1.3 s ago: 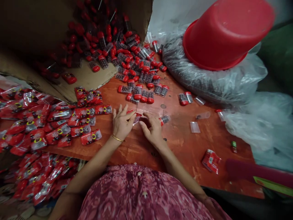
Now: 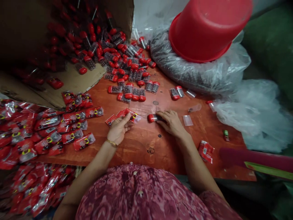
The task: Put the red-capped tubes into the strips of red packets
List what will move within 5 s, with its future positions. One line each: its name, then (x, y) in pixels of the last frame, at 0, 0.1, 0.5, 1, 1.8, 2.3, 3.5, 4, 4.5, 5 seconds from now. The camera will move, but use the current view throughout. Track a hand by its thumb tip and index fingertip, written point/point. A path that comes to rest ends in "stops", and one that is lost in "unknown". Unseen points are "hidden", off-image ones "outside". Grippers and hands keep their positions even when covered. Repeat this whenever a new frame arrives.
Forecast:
red-capped clear tube: (154, 118) (154, 119) (150, 130) (147, 130) (145, 131) (143, 130) (136, 122) (117, 115) (92, 107) (92, 107)
red printed packet: (133, 116) (134, 117) (137, 121) (135, 120) (135, 119) (135, 118) (130, 117) (115, 114) (91, 107) (91, 107)
red-capped clear tube: (174, 94) (174, 94) (174, 94) (174, 94) (174, 94) (174, 94) (174, 94) (174, 94) (150, 115) (152, 120)
red printed packet: (122, 115) (122, 115) (122, 115) (122, 115) (122, 115) (122, 115) (122, 115) (123, 116) (124, 116) (130, 118)
left hand: (133, 113)/(131, 116) (133, 113)/(131, 116) (138, 118)/(137, 121) (135, 114)/(134, 119) (136, 116)/(136, 120) (139, 119)/(137, 120) (136, 117)/(138, 121) (116, 110)/(119, 112) (129, 121)/(126, 114) (132, 120)/(134, 114)
right hand: (158, 121)/(156, 113) (158, 122)/(155, 119) (155, 129)/(152, 130) (155, 130)/(150, 131) (150, 130)/(146, 131) (151, 130)/(146, 129) (141, 127)/(140, 125) (145, 107)/(148, 106) (152, 118)/(149, 111) (135, 120)/(133, 118)

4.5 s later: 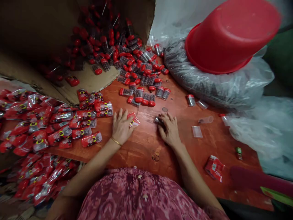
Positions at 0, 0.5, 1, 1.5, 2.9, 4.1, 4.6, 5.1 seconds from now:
red-capped clear tube: (159, 121) (162, 127) (162, 127) (162, 127) (162, 127) (159, 137) (152, 138) (152, 140)
red printed packet: (133, 119) (139, 122) (142, 121) (139, 123) (145, 124) stops
left hand: (137, 124)/(135, 117) (140, 124)/(143, 118) (143, 121)/(143, 123) (142, 128)/(141, 126) (149, 127)/(147, 126) (146, 124)/(143, 127) (147, 128)/(145, 130) (146, 126)/(145, 131)
right hand: (160, 124)/(158, 117) (144, 124)/(142, 122) (150, 123)/(145, 121) (143, 128)/(144, 137) (148, 127)/(144, 129) (165, 139)/(158, 137) (159, 139)/(151, 138) (158, 139)/(151, 139)

